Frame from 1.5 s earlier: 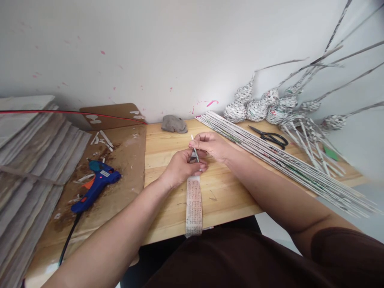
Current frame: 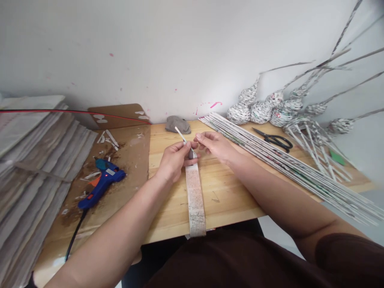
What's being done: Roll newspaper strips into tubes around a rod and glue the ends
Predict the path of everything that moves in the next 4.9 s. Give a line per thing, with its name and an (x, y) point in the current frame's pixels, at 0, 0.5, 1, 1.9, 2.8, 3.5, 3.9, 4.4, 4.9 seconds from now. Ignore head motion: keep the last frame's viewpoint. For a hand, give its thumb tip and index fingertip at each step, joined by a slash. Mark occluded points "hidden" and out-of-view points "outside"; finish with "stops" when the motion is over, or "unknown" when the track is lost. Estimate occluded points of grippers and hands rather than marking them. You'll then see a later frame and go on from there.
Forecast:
left hand: (193, 143)/(198, 146) (184, 139)/(189, 141) (188, 141)/(193, 142) (183, 138)/(189, 140) (200, 149)/(200, 152) (193, 143)/(195, 148) (179, 134)/(188, 144) (183, 128)/(183, 121) (185, 119)/(180, 124)
right hand: (196, 135)/(194, 144) (193, 150)/(192, 151) (192, 151)/(194, 155) (174, 127)/(178, 126) (185, 140)/(187, 143) (195, 132)/(191, 132) (195, 131)/(194, 135) (196, 133)/(194, 136) (194, 134)/(191, 136)

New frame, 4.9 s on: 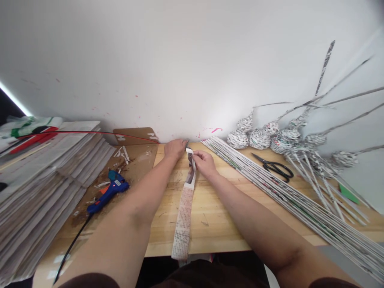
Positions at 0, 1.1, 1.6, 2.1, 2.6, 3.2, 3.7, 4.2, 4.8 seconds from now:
newspaper strip: (186, 205) (185, 205) (187, 206) (182, 207) (180, 206) (180, 207) (176, 207) stops
left hand: (187, 141)/(183, 145) (181, 150)/(182, 146) (189, 168)/(190, 159) (186, 168)/(188, 161) (189, 168)/(191, 166) (189, 168)/(192, 164) (187, 165)/(189, 168) (186, 163)/(187, 166) (187, 165)/(187, 167)
right hand: (192, 155)/(190, 157) (190, 155)/(189, 157) (187, 157)/(186, 159) (183, 159)/(183, 162) (186, 155)/(185, 156) (193, 148)/(188, 153) (184, 160)/(183, 161) (187, 156)/(183, 156) (184, 162)/(184, 166)

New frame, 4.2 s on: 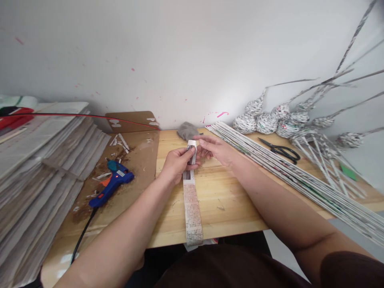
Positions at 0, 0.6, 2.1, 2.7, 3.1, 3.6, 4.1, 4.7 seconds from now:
left hand: (198, 148)/(198, 152) (200, 151)/(199, 153) (204, 158)/(203, 157) (204, 154)/(200, 155) (203, 154)/(202, 156) (206, 156)/(204, 157) (205, 155)/(204, 158) (210, 160)/(206, 155)
right hand: (199, 141)/(193, 141) (197, 147)/(195, 152) (196, 146)/(198, 150) (195, 147)/(195, 150) (195, 148)/(196, 152) (194, 149)/(200, 152) (194, 149)/(197, 152) (195, 149)/(201, 152)

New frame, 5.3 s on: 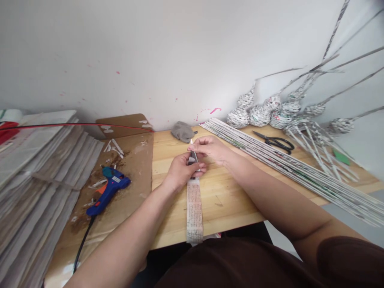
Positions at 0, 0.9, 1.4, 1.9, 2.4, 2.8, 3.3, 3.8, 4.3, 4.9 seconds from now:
left hand: (206, 163)/(202, 157) (203, 162)/(199, 156) (205, 163)/(200, 154) (201, 154)/(202, 156) (201, 154)/(202, 158) (209, 167)/(206, 160) (203, 157)/(200, 156) (203, 156)/(202, 159) (205, 160)/(204, 161) (185, 149)/(187, 147)

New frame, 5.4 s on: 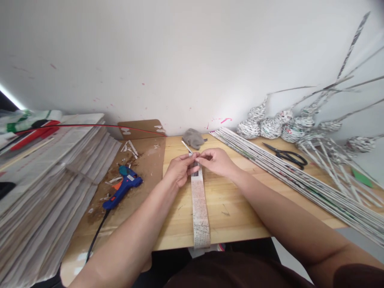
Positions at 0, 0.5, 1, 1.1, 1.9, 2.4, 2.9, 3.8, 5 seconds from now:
left hand: (196, 155)/(198, 154) (194, 154)/(195, 154) (210, 164)/(211, 166) (211, 165)/(213, 166) (214, 167)/(215, 167) (217, 168)/(216, 170) stops
right hand: (197, 159)/(197, 161) (202, 164)/(203, 168) (201, 155)/(195, 158) (201, 154)/(197, 158) (202, 157)/(199, 160) (201, 157)/(207, 159) (201, 158)/(203, 160) (201, 153)/(207, 156) (202, 154)/(201, 158)

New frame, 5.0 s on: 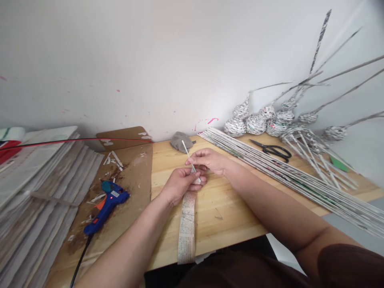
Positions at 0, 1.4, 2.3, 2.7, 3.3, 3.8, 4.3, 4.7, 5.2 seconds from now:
newspaper strip: (188, 210) (189, 213) (186, 212) (185, 214) (185, 215) (184, 217) (183, 219) (183, 219) (181, 210)
left hand: (205, 173)/(205, 173) (204, 173)/(206, 175) (203, 172)/(206, 175) (203, 172)/(206, 175) (203, 171)/(206, 174) (203, 170)/(205, 173) (204, 172)/(206, 176) (203, 170)/(205, 175) (193, 163)/(197, 167)
right hand: (188, 160)/(188, 164) (188, 160)/(192, 162) (187, 159)/(191, 163) (189, 159)/(192, 163) (189, 162)/(194, 163) (189, 162)/(193, 164) (189, 158)/(196, 161) (189, 154)/(193, 160) (181, 144)/(183, 138)

